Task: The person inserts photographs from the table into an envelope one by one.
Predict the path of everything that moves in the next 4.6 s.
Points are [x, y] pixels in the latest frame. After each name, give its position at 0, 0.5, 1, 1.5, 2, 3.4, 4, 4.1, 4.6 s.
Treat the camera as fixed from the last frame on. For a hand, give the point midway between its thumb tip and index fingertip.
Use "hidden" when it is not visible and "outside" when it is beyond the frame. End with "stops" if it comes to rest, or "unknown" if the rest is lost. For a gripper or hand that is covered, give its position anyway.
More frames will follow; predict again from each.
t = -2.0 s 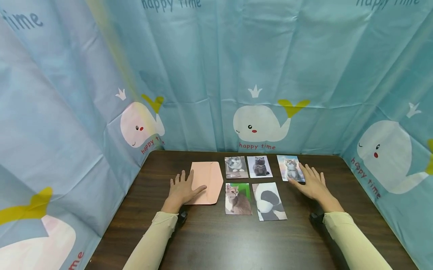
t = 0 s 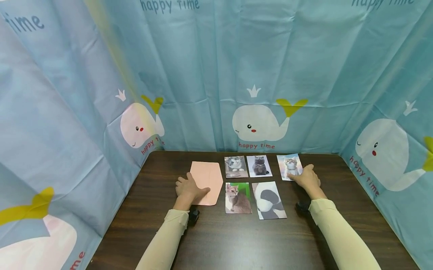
pink envelope: [205, 183] [204, 180] [207, 176] stops
kitten photo with pastel blue background: [290, 167] [288, 169] [278, 163] [250, 167] [235, 167] [220, 168] [218, 168] stops
left hand: [193, 183] [193, 178] [194, 176] [199, 176] stops
right hand: [296, 175] [298, 174] [287, 169] [259, 172] [241, 171] [222, 172] [217, 173] [216, 174] [213, 174]

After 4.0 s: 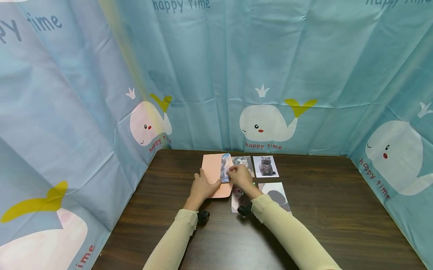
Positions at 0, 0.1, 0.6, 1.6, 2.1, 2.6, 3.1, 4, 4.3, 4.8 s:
right hand: [224, 173] [223, 173] [220, 173] [235, 171] [254, 171] [267, 170] [268, 173] [270, 171] [273, 171] [274, 172]

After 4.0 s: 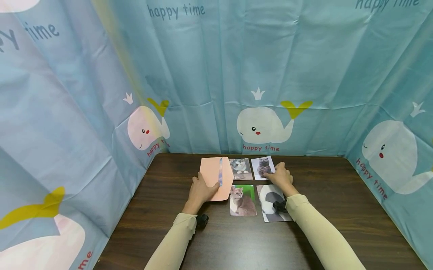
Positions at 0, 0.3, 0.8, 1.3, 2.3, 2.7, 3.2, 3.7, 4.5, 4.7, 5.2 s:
dark gray cat photo: [263, 168] [264, 169] [264, 168] [259, 165] [236, 169] [230, 170] [226, 171] [224, 170] [222, 170] stops
right hand: [267, 173] [271, 172] [271, 173] [266, 171] [242, 173] [237, 174] [231, 173] [226, 175] [220, 176] stops

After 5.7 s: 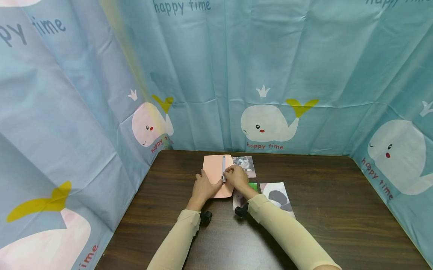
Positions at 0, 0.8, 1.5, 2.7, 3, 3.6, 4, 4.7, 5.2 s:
right hand: [220, 173] [234, 169] [247, 170] [246, 172] [246, 172] [246, 171] [249, 169] [256, 166] [250, 168]

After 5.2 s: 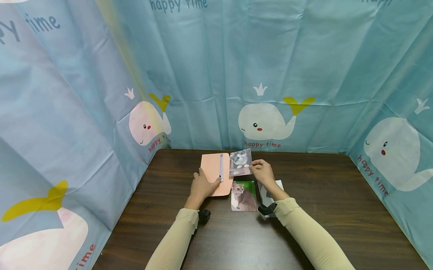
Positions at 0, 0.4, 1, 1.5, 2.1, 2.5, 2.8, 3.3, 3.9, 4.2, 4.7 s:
gray and white cat photo: [241, 163] [236, 164] [230, 165] [227, 165] [225, 166] [223, 165] stops
right hand: [247, 166] [242, 168] [236, 168] [231, 169] [226, 169] [222, 170] [221, 170] [218, 170] [217, 171] [220, 171] [232, 170]

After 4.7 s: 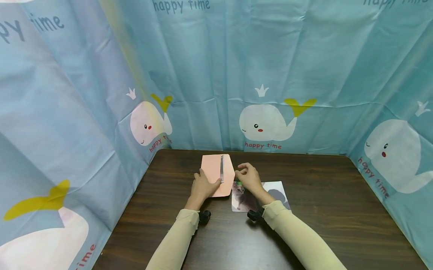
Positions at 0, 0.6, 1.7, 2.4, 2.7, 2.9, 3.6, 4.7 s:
right hand: [233, 171] [251, 178] [279, 201] [279, 204] [279, 203] [279, 203] [276, 199] [282, 183]

